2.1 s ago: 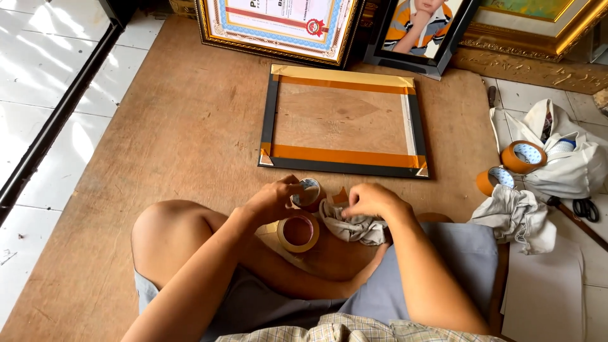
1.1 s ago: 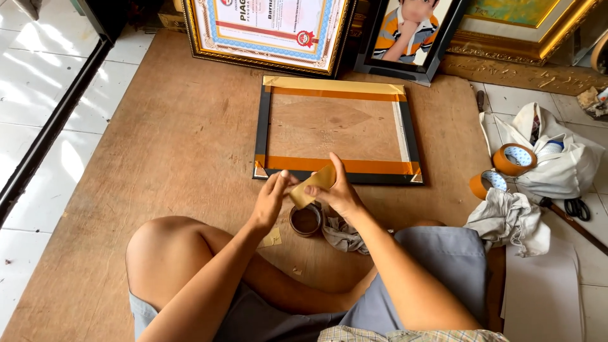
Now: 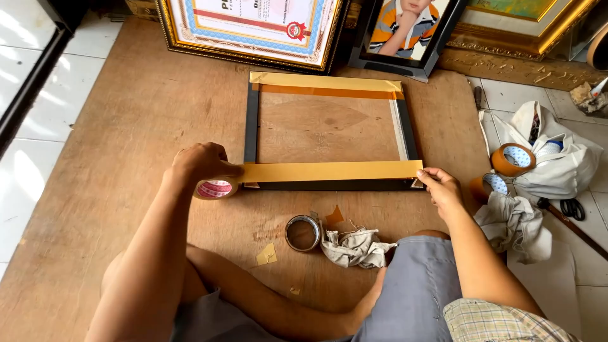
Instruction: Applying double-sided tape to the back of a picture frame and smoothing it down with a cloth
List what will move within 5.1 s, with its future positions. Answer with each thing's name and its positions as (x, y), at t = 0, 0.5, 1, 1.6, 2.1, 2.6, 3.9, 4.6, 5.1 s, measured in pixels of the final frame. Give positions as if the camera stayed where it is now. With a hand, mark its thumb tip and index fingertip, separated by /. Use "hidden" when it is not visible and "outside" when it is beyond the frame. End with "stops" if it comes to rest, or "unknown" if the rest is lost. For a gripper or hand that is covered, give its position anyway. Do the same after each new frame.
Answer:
yellow double-sided tape roll: (217, 185) (225, 178) (225, 180) (230, 177) (228, 176) (229, 178) (233, 182) stops
left hand: (246, 174)/(225, 168) (254, 176)/(244, 167) (250, 176)/(241, 168) (249, 172)/(243, 165) (249, 172)/(243, 165) stops
right hand: (416, 170)/(421, 171) (424, 179)/(429, 181) (424, 180)/(425, 181) (425, 181)/(426, 182) (424, 181)/(425, 182) (424, 179)/(425, 180) (425, 180)/(427, 183) (425, 178)/(428, 180) (427, 186)/(427, 181)

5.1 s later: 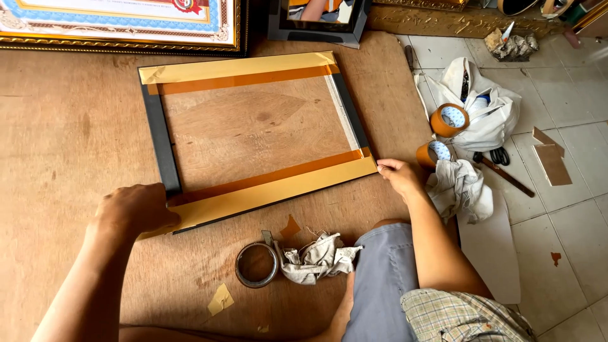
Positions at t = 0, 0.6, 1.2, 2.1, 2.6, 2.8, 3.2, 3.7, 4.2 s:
yellow double-sided tape roll: (150, 228) (128, 225) (120, 223) stops
small off-white rag: (318, 258) (318, 258) (318, 258) (318, 258) (318, 258) (324, 252) (345, 229) (370, 191) (360, 201)
left hand: (169, 222)/(159, 208) (169, 219)/(161, 209) (154, 201)/(150, 198) (152, 195)/(149, 198) (153, 196)/(148, 202) (153, 196)/(148, 201) (153, 196)/(148, 198) (152, 200)/(148, 198) (153, 204)/(148, 197)
right hand: (378, 168)/(376, 162) (377, 164)/(378, 161) (375, 162)/(373, 161) (375, 161)/(374, 162) (312, 253)/(305, 231) (319, 243)/(319, 241) (313, 205)/(321, 211) (366, 169)/(372, 157) (356, 192)/(364, 169)

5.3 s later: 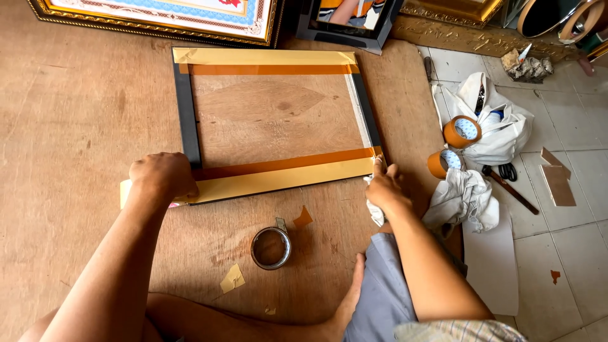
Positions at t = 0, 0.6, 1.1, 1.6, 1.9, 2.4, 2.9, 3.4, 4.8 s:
small off-white rag: (376, 199) (376, 193) (375, 192) (384, 188) (359, 201) (363, 201) (370, 200) (337, 195) (373, 205)
right hand: (370, 189)/(383, 159) (373, 184)/(382, 155) (372, 186)/(381, 155) (370, 199)/(380, 166) (317, 203)/(312, 183) (362, 185)/(356, 161) (373, 180)/(373, 160) (305, 197)/(291, 177) (388, 177)/(388, 156)

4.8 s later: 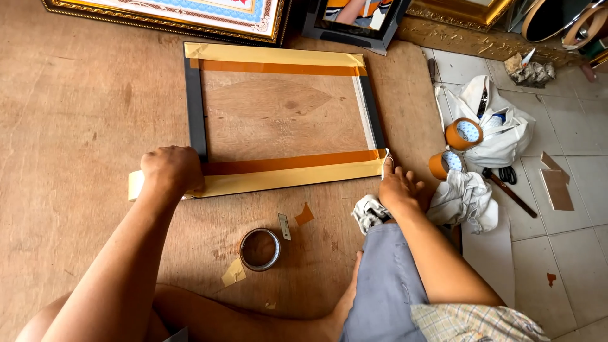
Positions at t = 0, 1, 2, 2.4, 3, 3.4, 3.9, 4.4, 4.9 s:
yellow double-sided tape roll: (157, 185) (158, 185) (172, 187) (170, 185) (165, 184) (163, 183) stops
small off-white rag: (374, 205) (355, 188) (297, 191) (282, 193) (279, 194) (279, 191) (276, 195) (266, 197) (271, 199)
left hand: (190, 173)/(185, 170) (189, 181)/(184, 171) (204, 177)/(189, 167) (197, 186)/(190, 168) (195, 176)/(188, 165) (195, 176)/(190, 165) (187, 178)/(187, 167) (189, 176)/(187, 166) (186, 171)/(189, 163)
right hand: (390, 179)/(390, 158) (335, 197)/(330, 175) (276, 200)/(260, 179) (245, 197)/(222, 182) (241, 202)/(213, 183) (246, 195)/(217, 181) (240, 199)/(209, 188) (231, 206)/(200, 197) (253, 209)/(226, 199)

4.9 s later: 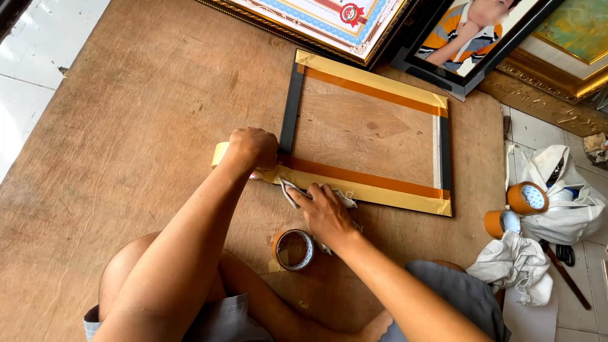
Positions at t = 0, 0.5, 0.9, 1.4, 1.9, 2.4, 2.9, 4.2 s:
small off-white rag: (331, 205) (318, 200) (354, 225) (379, 218) (345, 212) (338, 216) (372, 248) (397, 239)
right hand: (310, 209)/(291, 193) (300, 184)/(282, 174) (351, 214)/(337, 191) (350, 223)/(339, 196) (308, 211)/(288, 191) (301, 212)/(286, 186) (378, 222)/(375, 194) (402, 217)/(409, 194)

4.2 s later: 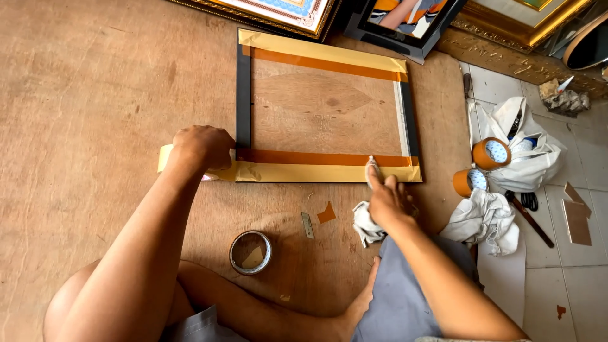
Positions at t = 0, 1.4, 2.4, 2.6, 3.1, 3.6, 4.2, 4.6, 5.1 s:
yellow double-sided tape roll: (186, 162) (190, 163) (202, 163) (204, 164) (201, 166) (203, 166) (190, 166) (196, 174) (311, 217)
small off-white rag: (371, 217) (314, 190) (344, 203) (344, 203) (344, 203) (344, 203) (344, 203) (348, 213) (352, 282)
small metal cutter blade: (307, 225) hidden (301, 217) (269, 191) (239, 165) (238, 164) hidden hidden hidden
left hand: (221, 159)/(231, 150) (224, 154)/(223, 149) (236, 153)/(235, 146) (233, 156)/(238, 145) (230, 170)/(236, 158) (233, 166)/(232, 155) (223, 158)/(240, 150) (228, 180)/(232, 153) (316, 240)/(319, 212)
right hand: (373, 194)/(378, 169) (277, 192)/(247, 188) (301, 225)/(306, 223) (268, 191)/(275, 193) (235, 165)/(243, 170) (236, 165)/(240, 171) (248, 199)/(253, 202) (336, 183)/(340, 180) (347, 263)/(345, 254)

